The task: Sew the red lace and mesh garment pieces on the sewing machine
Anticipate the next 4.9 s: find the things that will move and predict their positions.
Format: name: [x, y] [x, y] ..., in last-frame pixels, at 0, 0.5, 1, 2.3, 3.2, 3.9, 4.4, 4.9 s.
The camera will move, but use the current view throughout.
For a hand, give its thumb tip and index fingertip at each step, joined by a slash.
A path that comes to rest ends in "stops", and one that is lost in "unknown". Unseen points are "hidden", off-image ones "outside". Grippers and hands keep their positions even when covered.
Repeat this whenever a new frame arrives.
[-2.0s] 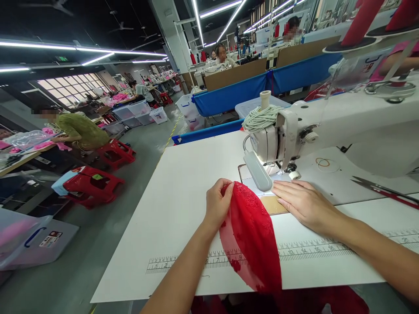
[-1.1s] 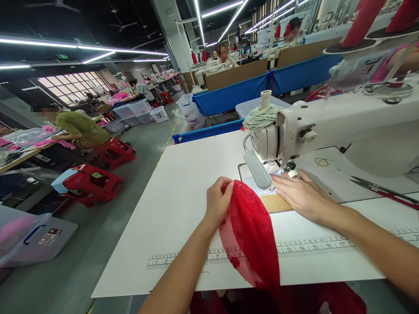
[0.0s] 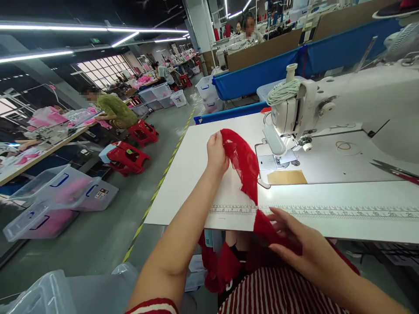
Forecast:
red lace and mesh piece: [242, 161] [233, 156] stops
red lace and mesh piece: [274, 234] [274, 220] [274, 209] [261, 196] [276, 195] [282, 194] [278, 191] [285, 214]
left hand: [222, 125]/[226, 133] [223, 143]/[218, 133] [248, 205]/[241, 195] [238, 193]/[245, 182] [244, 191]/[256, 189] [276, 184]/[270, 180] [275, 203]/[280, 194] [272, 233]/[286, 226]

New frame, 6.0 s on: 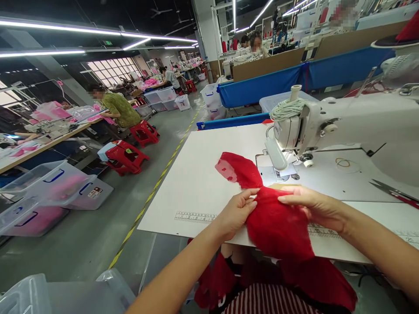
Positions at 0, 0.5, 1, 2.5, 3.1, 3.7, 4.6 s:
red lace and mesh piece: [278, 224] [292, 231] [295, 231] [295, 229] [319, 227] [298, 221] [297, 218]
left hand: [262, 203]/[266, 193] [277, 195]/[282, 202] [275, 201]/[273, 203] [263, 186]/[265, 189] [301, 204]/[291, 198] [267, 182]/[275, 183] [265, 184]/[272, 186]
right hand: [274, 201]/[272, 202] [296, 201]/[302, 209] [300, 207]/[303, 209] [292, 201]/[281, 203] [296, 193]/[279, 189] [295, 194]/[291, 199] [299, 193]/[281, 189]

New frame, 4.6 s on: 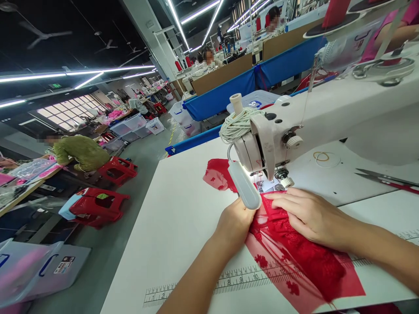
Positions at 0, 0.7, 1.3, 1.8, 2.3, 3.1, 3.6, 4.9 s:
red lace and mesh piece: [301, 253] [299, 249] [300, 248] [301, 248] [300, 251] [298, 246] [303, 247] [299, 236]
left hand: [251, 212]/[260, 210] [252, 205]/[261, 201] [254, 206]/[259, 205] [252, 205]/[258, 205] [251, 203]/[262, 196] [256, 207]/[265, 206] [278, 230]/[270, 209] [276, 231]/[267, 201]
right hand: [292, 213]/[271, 213] [292, 210]/[272, 209] [292, 207]/[271, 208] [291, 206]/[272, 207] [291, 206]/[272, 205] [285, 202]/[268, 201] [294, 206]/[276, 212] [292, 201]/[274, 205]

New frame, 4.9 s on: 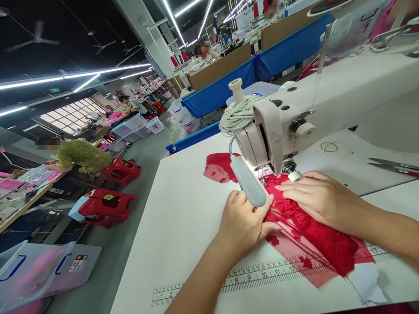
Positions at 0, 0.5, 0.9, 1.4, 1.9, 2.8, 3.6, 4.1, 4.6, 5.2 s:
red lace and mesh piece: [308, 231] [310, 235] [309, 235] [311, 235] [311, 234] [294, 199] [290, 203] [286, 208] [285, 190] [287, 193]
left hand: [284, 227]/[272, 196] [284, 222]/[273, 210] [291, 233]/[278, 202] [297, 244]/[281, 207] [295, 240]/[281, 210] [262, 194]/[267, 202] [281, 197]/[267, 214] [273, 210]/[267, 215] [266, 204]/[265, 203] [269, 199]/[266, 207]
right hand: [299, 195]/[280, 200] [299, 194]/[275, 196] [303, 198]/[282, 205] [301, 198]/[286, 207] [301, 198]/[285, 207] [286, 187]/[293, 199] [326, 211]/[295, 196] [287, 208]/[297, 210] [287, 193]/[291, 193] [289, 196]/[301, 195]

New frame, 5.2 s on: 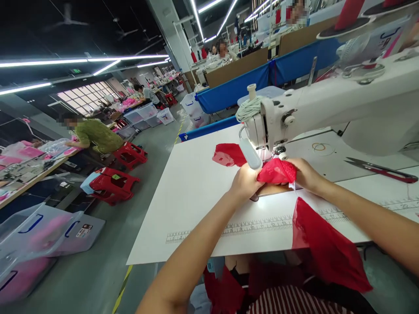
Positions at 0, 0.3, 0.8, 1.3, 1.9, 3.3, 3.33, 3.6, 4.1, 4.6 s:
red lace and mesh piece: [276, 172] [276, 175] [276, 177] [281, 187] stops
left hand: [263, 177]/[259, 181] [260, 176]/[256, 182] [254, 175]/[256, 184] [260, 178]/[261, 182] [257, 184]/[264, 179] [256, 183]/[264, 177] stops
right hand: [277, 172]/[286, 173] [275, 172]/[285, 176] [274, 174]/[288, 176] [280, 174]/[284, 187] [280, 173]/[282, 187] [282, 170]/[280, 182] [282, 170]/[279, 182] [282, 170]/[281, 182] [282, 171]/[284, 182] [279, 172]/[277, 180]

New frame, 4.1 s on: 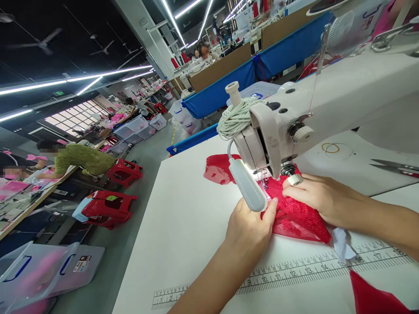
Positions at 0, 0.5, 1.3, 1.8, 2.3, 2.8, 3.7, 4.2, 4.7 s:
red lace and mesh piece: [295, 212] [296, 215] [297, 219] [296, 217] [292, 211] [290, 209] [290, 208] [279, 191] [281, 192]
left hand: [261, 210]/[271, 197] [263, 210]/[270, 198] [317, 260]/[280, 202] [318, 260]/[277, 204] [304, 245]/[272, 200] [298, 240]/[271, 195] [262, 208]/[272, 212] [270, 201]/[269, 199] [276, 204]/[268, 204]
right hand: [294, 193]/[300, 207] [291, 195]/[289, 204] [289, 198]/[291, 208] [287, 195]/[292, 205] [287, 191]/[292, 204] [288, 192]/[289, 204] [286, 206]/[293, 213] [294, 199]/[296, 203] [291, 199]/[296, 206]

